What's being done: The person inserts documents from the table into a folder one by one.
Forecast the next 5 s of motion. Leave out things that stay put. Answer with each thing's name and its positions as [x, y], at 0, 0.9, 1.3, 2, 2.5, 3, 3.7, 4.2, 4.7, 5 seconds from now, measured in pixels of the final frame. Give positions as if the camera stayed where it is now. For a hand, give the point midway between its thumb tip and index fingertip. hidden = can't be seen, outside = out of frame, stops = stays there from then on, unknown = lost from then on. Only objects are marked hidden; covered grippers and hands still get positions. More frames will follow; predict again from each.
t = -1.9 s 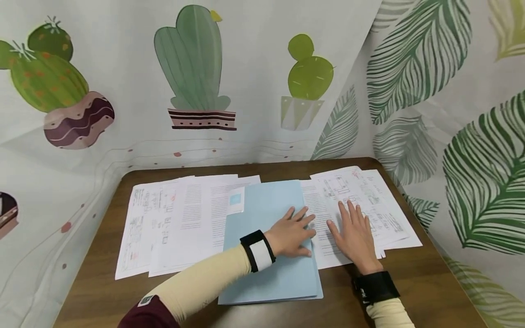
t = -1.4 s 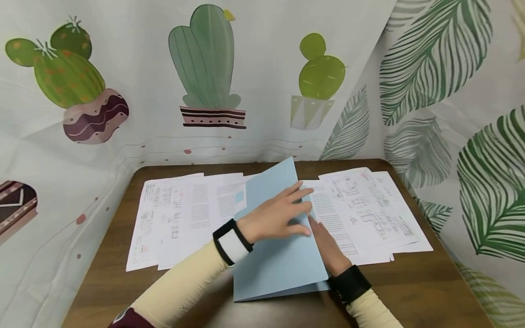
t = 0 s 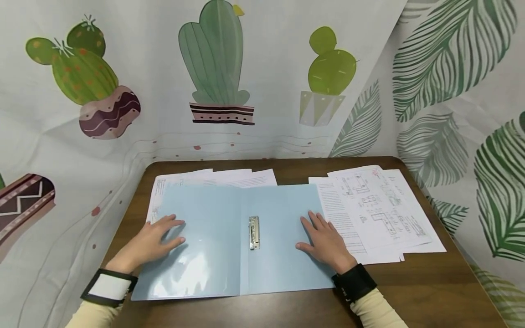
left hand: [182, 231] [240, 235] [243, 242] [243, 238] [244, 236] [245, 236] [245, 237] [247, 242] [246, 235] [245, 220]

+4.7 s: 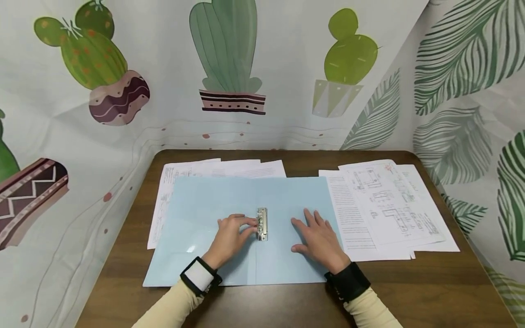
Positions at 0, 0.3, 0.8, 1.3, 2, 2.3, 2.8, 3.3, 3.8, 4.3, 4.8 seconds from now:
left hand: [255, 227] [253, 212] [256, 198] [257, 200] [254, 210] [250, 229] unknown

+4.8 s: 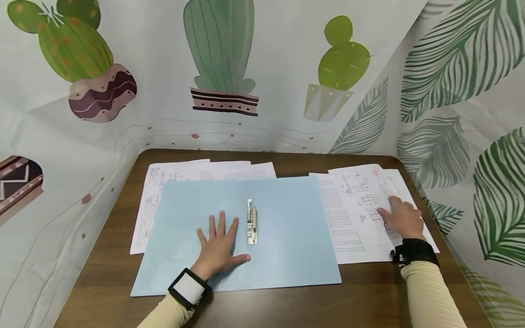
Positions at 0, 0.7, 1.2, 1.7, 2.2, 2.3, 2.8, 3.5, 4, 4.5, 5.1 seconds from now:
sheet with technical drawing and red stamp: [371, 207] [371, 207] [373, 207] [369, 209] [377, 204] [382, 200] [367, 187] [308, 216] [293, 228] [297, 227] [289, 230]
right hand: [381, 203] [382, 204] [389, 198] [395, 204] [407, 196] [413, 192] [402, 185] [335, 210] [319, 223] [324, 224] [315, 226]

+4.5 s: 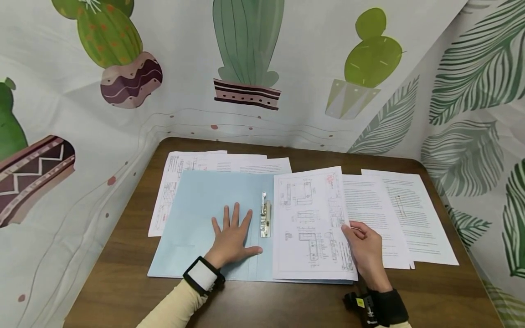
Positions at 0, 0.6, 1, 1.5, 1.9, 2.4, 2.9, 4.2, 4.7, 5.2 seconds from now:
sheet with technical drawing and red stamp: [312, 224] [303, 227] stops
right hand: [339, 224] [330, 225] [330, 227] [329, 226] [328, 226] [324, 226] [310, 234] [310, 234] [339, 214] [385, 204]

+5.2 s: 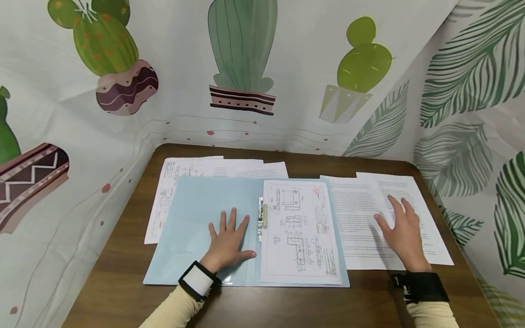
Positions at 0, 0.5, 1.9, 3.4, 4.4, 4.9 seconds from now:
printed text sheet with pen marks: [404, 216] [404, 216] [403, 216] [404, 218] [413, 208] [426, 198]
right hand: [380, 206] [394, 210] [425, 222] [434, 220] [449, 205] [469, 192]

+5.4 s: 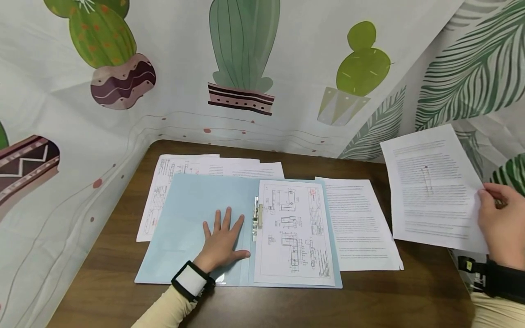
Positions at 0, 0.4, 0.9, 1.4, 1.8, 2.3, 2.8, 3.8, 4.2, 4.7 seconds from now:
printed text sheet with pen marks: [433, 188] [440, 180] [418, 183] [374, 194] [347, 204] [325, 213] [310, 221] [296, 228] stops
right hand: [483, 188] [491, 184] [460, 192] [410, 200] [379, 205] [357, 212] [339, 219] [325, 224] stops

